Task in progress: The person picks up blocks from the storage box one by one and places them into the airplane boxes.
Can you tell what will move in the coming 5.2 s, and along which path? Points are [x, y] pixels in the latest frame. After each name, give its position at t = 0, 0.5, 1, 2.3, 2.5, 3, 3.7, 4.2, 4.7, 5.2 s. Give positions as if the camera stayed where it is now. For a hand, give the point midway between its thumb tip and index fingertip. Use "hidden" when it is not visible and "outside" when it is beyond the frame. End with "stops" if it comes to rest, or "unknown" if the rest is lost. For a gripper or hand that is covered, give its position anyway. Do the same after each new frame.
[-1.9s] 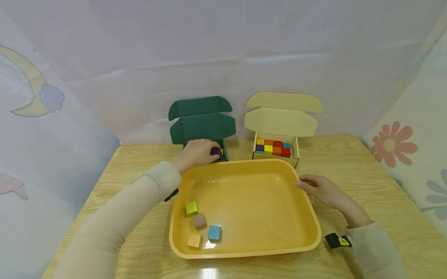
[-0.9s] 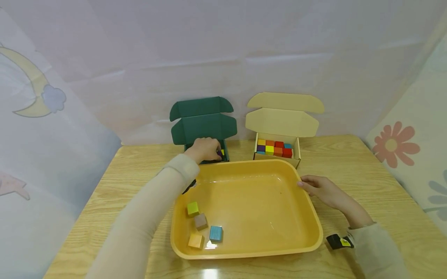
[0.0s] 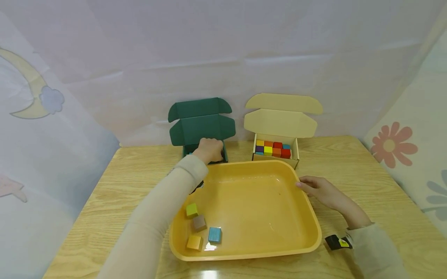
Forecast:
teal block: [214, 236] [214, 236] [214, 236] [214, 236] [214, 236] [214, 236] [216, 235] [214, 234] [216, 233] [217, 226]
left hand: [223, 157] [223, 155] [229, 148] [228, 195] [227, 205] [224, 222] [224, 236] [220, 239] [220, 233] [222, 222]

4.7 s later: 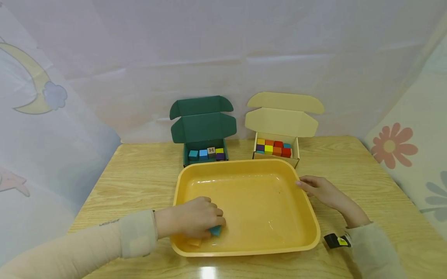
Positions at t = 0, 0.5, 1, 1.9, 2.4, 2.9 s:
teal block: [216, 230] [217, 223] [217, 201] [215, 162] [212, 153] hidden
left hand: [220, 230] [222, 219] [224, 203] [220, 163] [219, 153] unknown

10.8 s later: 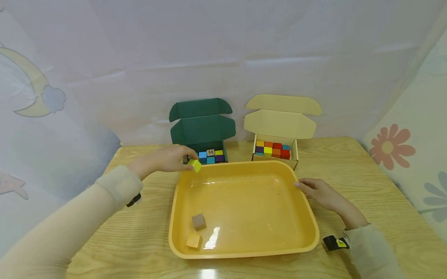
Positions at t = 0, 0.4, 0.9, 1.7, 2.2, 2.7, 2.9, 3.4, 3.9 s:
lime-yellow block: [196, 164] [198, 157] [199, 157] [203, 157] [202, 159] stops
left hand: [200, 166] [203, 157] [206, 157] [210, 160] [212, 158] [219, 152] [219, 150] [214, 153] [212, 167]

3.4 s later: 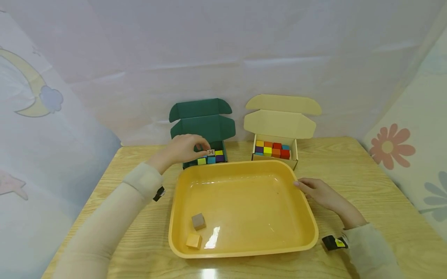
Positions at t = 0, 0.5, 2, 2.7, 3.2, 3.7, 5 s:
brown wooden block: [198, 222] [198, 222] [198, 222] [199, 222] [199, 220] [198, 211] [193, 162]
left hand: [213, 153] [212, 167] [209, 216] [206, 222] [204, 223] [204, 212] [200, 163]

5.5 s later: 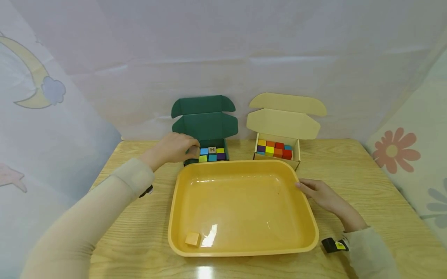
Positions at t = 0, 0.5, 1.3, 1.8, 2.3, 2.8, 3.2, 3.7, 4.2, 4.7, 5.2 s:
light orange block: [192, 239] [192, 239] [192, 239] [192, 239] [192, 239] [192, 239] [192, 239] [192, 239] [196, 243] [195, 243] [202, 235]
left hand: [202, 153] [199, 156] [198, 159] [203, 157] [207, 159] [211, 183] [208, 210] [209, 237] [201, 249] [198, 249] [207, 236]

